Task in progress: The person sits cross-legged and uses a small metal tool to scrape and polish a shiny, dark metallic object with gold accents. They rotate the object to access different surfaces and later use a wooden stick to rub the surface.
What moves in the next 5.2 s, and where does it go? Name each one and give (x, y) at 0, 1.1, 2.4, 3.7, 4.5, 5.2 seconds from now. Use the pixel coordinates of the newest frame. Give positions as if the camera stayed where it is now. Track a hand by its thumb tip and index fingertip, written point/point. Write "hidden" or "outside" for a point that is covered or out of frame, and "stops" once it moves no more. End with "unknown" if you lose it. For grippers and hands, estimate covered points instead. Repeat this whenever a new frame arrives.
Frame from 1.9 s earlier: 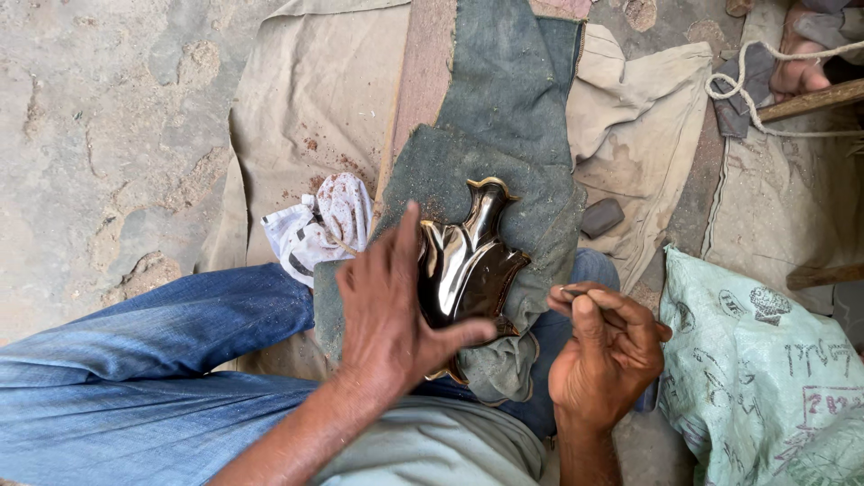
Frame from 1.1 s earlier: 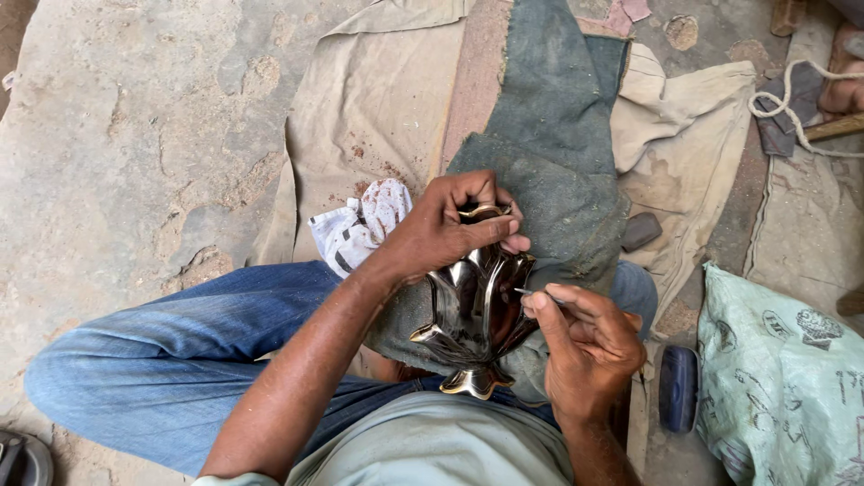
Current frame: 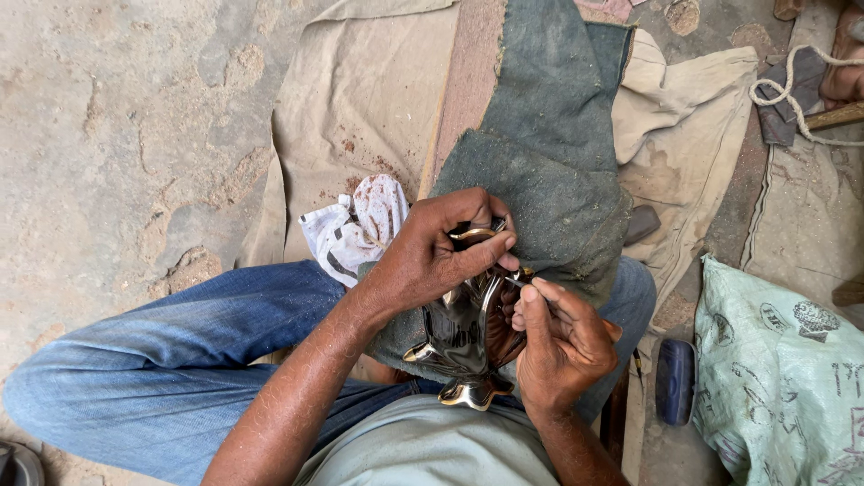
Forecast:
shiny dark tulip-shaped metal ornament with gold edges: (475, 319) (480, 309) (482, 315) (476, 301) stops
small metal scraper with wooden handle: (548, 300) (563, 299) (562, 302) (556, 296) (561, 310) (560, 330)
left hand: (506, 242)/(471, 247) (517, 229)/(494, 235) (523, 228)/(500, 235) (521, 214)/(495, 218) (525, 213)/(499, 217) (528, 212)/(497, 218)
right hand: (531, 290)/(540, 280) (535, 294)/(552, 279) (525, 293)/(541, 286) (521, 284)/(533, 272) (521, 302)/(531, 294) (517, 324)/(529, 315)

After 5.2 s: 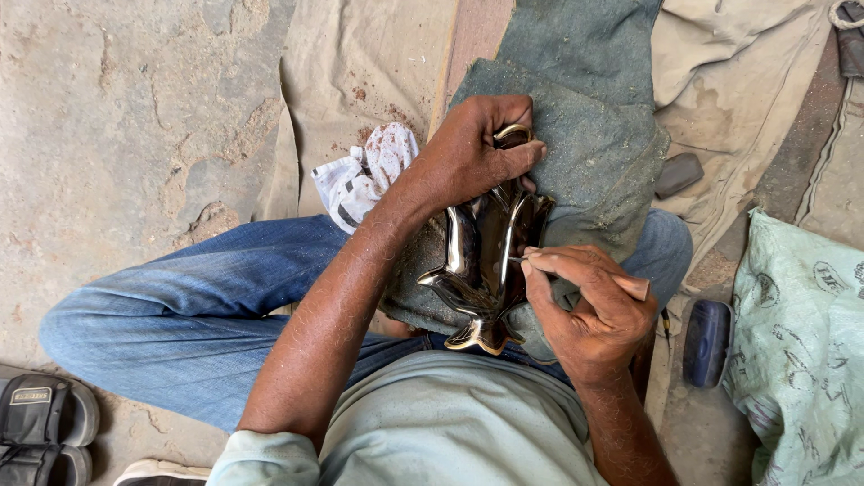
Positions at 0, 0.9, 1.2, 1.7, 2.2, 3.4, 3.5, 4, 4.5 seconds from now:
small metal scraper with wooden handle: (572, 273) (571, 297) (571, 305) (574, 304) (580, 224) (575, 225) (574, 226) (571, 236) (585, 231)
right hand: (526, 267)/(538, 256) (526, 287)/(537, 281) (524, 294)/(535, 289) (534, 292)/(537, 286) (554, 214)/(562, 202) (551, 215)/(558, 203) (551, 218)/(558, 204) (542, 230)/(551, 219) (554, 230)/(576, 212)

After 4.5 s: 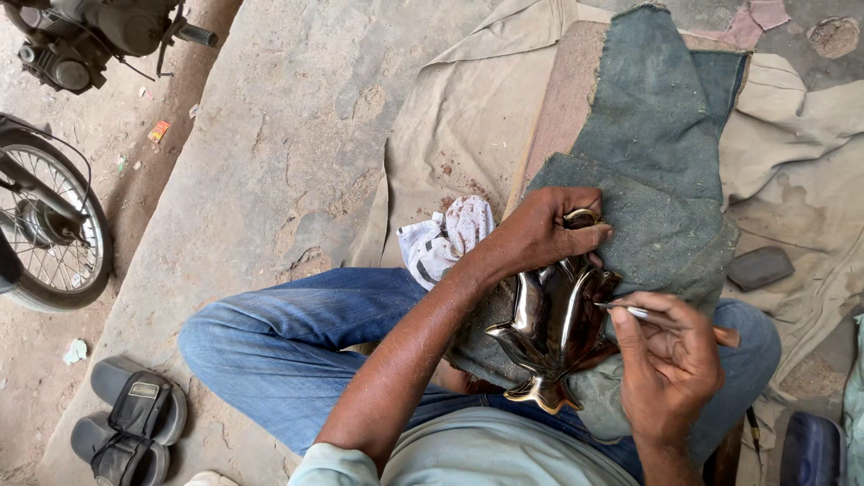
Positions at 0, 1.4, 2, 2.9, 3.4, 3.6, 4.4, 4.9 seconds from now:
shiny dark tulip-shaped metal ornament with gold edges: (556, 313) (560, 318) (559, 319) (558, 317) (559, 316) (539, 318) (526, 324) (525, 325)
small metal scraper with wooden handle: (653, 317) (650, 333) (646, 354) (640, 381) (655, 382) (690, 387) (664, 429) (642, 464)
left hand: (607, 230)/(577, 237) (616, 233)/(581, 239) (618, 235)/(584, 236) (619, 236)/(584, 235) (614, 235)/(584, 242) (564, 232)/(550, 242) (530, 234)/(523, 245) (534, 237)/(524, 246)
right hand: (621, 313)/(644, 298) (608, 321)/(622, 313) (602, 339)/(614, 338) (595, 366)/(610, 367) (629, 378)/(644, 377) (670, 388)/(686, 377) outside (625, 463)/(631, 439)

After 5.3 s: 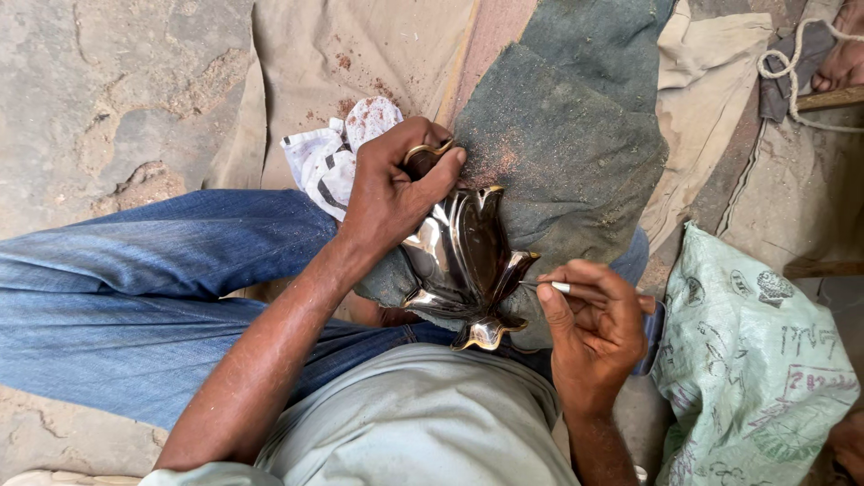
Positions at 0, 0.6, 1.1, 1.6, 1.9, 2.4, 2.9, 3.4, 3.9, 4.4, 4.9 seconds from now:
small metal scraper with wooden handle: (575, 290) (566, 289) (563, 283) (560, 279) (558, 281) (554, 293) (552, 302) (546, 313) (545, 317) (555, 305) (554, 281)
right hand: (546, 293)/(573, 272) (532, 279)/(554, 269) (528, 269)/(545, 260) (524, 265)/(539, 252) (524, 272)/(537, 262) (520, 280)/(533, 273) (512, 290)/(527, 284) (507, 300)/(519, 297) (505, 307)/(519, 304) (518, 290)/(531, 286) (520, 265)/(533, 258)

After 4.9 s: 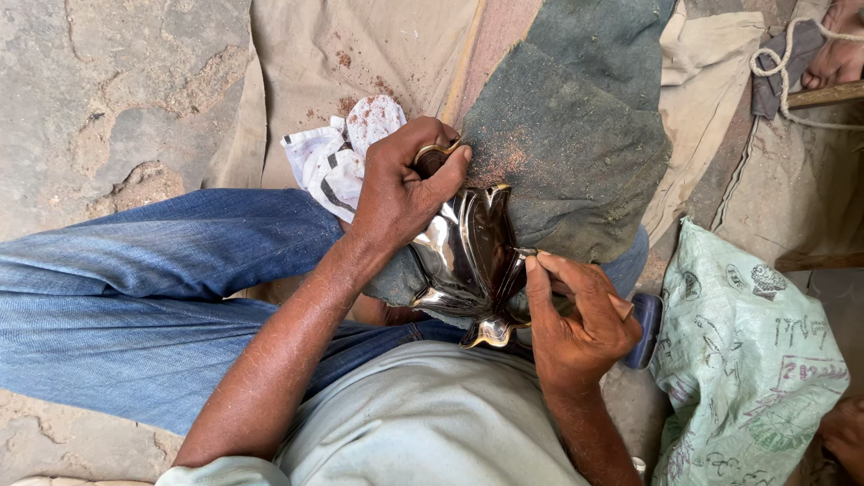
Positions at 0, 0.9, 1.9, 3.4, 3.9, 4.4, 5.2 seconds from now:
shiny dark tulip-shaped metal ornament with gold edges: (464, 248) (467, 246) (467, 245) (473, 233) stops
small metal scraper with wooden handle: (567, 277) (565, 283) (559, 305) (572, 292) (572, 301) (573, 306) (565, 310)
left hand: (465, 155)/(451, 152) (468, 154)/(454, 158) (472, 154)/(456, 156) (488, 134)/(467, 145) (487, 134)/(464, 144) (481, 137)/(459, 149) (485, 133)/(466, 139)
right hand: (532, 262)/(546, 255) (528, 270)/(542, 263) (519, 295)/(530, 292) (529, 292)/(542, 286) (530, 300)/(545, 295) (531, 295)/(546, 295) (524, 302)/(540, 301)

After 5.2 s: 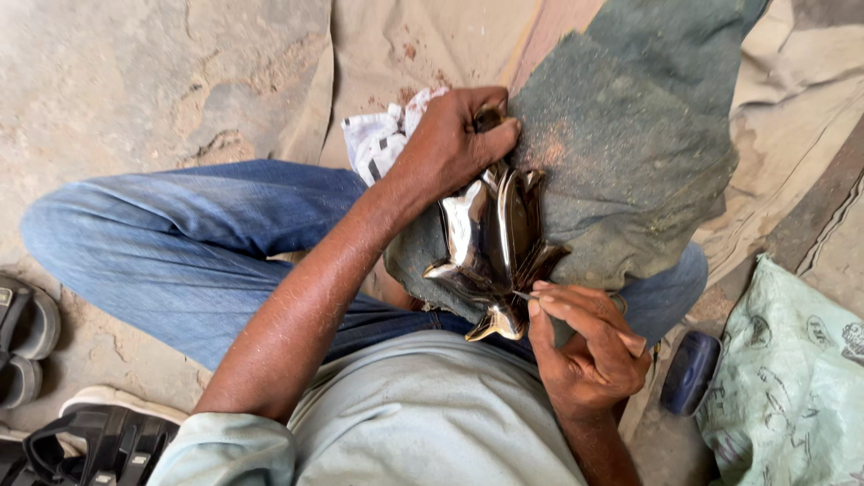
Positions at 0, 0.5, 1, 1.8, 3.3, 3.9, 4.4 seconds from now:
shiny dark tulip-shaped metal ornament with gold edges: (491, 227) (534, 230) (540, 227) (545, 227) (555, 227) stops
small metal scraper with wooden handle: (575, 317) (627, 257) (635, 232) (630, 230) (619, 265) (601, 294) (595, 312)
left hand: (517, 123)/(499, 129) (626, 138)/(613, 120) (632, 139)/(619, 129) (631, 139)/(631, 121) (642, 139)/(651, 107) stops
right hand: (534, 303)/(548, 302) (592, 244)/(610, 238) (597, 219)/(619, 210) (588, 216)/(607, 206) (578, 248)/(590, 244) (565, 270)/(569, 268) (557, 287)/(562, 290)

